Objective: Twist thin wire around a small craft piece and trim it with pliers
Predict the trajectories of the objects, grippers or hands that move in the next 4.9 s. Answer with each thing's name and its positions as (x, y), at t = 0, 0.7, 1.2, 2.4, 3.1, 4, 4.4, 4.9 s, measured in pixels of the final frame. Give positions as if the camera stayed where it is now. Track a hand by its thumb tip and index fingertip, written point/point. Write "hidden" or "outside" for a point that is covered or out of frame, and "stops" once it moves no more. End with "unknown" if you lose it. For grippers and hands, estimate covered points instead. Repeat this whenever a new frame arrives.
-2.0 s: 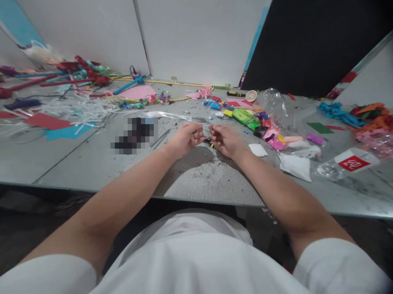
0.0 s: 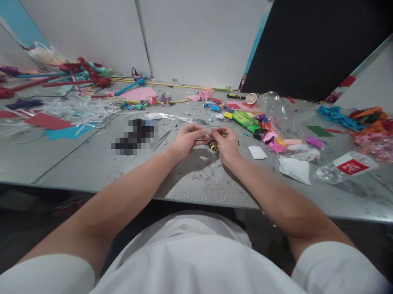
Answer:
right hand: (209, 126)/(217, 131) (209, 129)/(214, 129) (210, 129)/(211, 128) (207, 133)/(210, 133) (207, 133)/(209, 135) (209, 131)/(212, 132) (209, 131)/(213, 130) (211, 130)/(216, 130)

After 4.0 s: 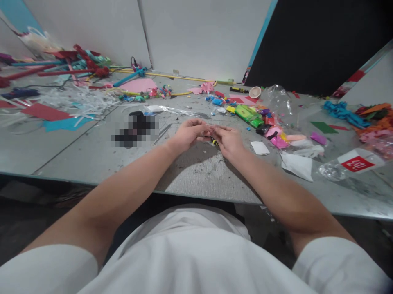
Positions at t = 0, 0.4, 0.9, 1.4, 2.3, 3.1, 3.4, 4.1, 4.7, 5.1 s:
left hand: (212, 127)/(207, 128) (209, 128)/(205, 129) (209, 128)/(205, 128) (209, 129)/(208, 127) (210, 130)/(208, 132) (210, 131)/(209, 133) (211, 133)/(210, 135) (211, 133)/(209, 136) (210, 134)/(208, 135) (211, 132)/(206, 132)

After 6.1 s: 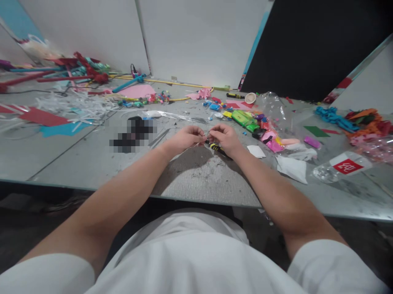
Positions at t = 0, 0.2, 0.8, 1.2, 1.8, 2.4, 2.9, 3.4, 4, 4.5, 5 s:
left hand: (207, 139)/(204, 137) (206, 139)/(204, 137) (206, 140)/(203, 137) (208, 143)/(205, 140) (207, 138)/(203, 138) (206, 136)/(203, 136) (207, 136)/(204, 136) (205, 138)/(206, 133) (206, 138)/(209, 133) (208, 139)/(212, 134) (205, 139)/(212, 137)
right hand: (207, 130)/(211, 132) (207, 131)/(210, 132) (207, 137)/(211, 137) (212, 138)/(214, 141) (209, 136)/(210, 139) (205, 130)/(207, 131) (207, 129)/(209, 133) (207, 130)/(209, 132) (209, 132)/(211, 134) (210, 133)/(212, 136) (210, 134)/(213, 138)

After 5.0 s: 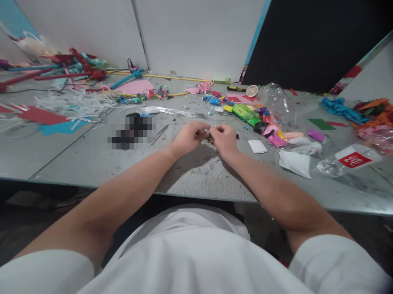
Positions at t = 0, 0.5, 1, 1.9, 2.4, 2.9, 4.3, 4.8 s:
left hand: (204, 135)/(212, 132) (204, 132)/(210, 129) (204, 129)/(208, 130) (206, 133)/(208, 135) (206, 131)/(208, 133) (204, 127)/(206, 129) (203, 126)/(201, 128) (209, 126)/(200, 128)
right hand: (209, 129)/(213, 133) (207, 124)/(210, 124) (207, 125)/(208, 125) (209, 138)/(212, 137) (208, 136)/(212, 136) (206, 126)/(201, 129) (205, 125)/(208, 126) (207, 122)/(207, 124)

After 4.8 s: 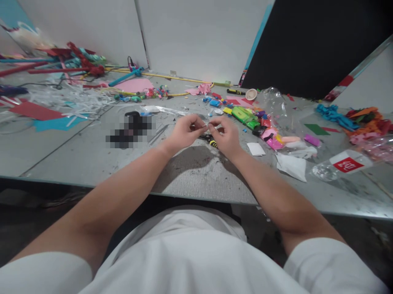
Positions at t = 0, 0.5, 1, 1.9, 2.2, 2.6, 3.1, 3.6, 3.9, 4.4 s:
left hand: (210, 128)/(200, 129) (208, 131)/(199, 130) (207, 130)/(197, 128) (207, 133)/(204, 135) (205, 135)/(203, 135) (206, 132)/(201, 132) (208, 133)/(203, 134) (205, 132)/(203, 130) stops
right hand: (209, 123)/(208, 126) (207, 125)/(210, 133) (206, 126)/(207, 129) (207, 131)/(207, 135) (206, 132)/(206, 136) (206, 126)/(207, 129) (205, 128)/(207, 131) (210, 126)/(212, 128) (208, 129)/(210, 132) (207, 129)/(209, 133)

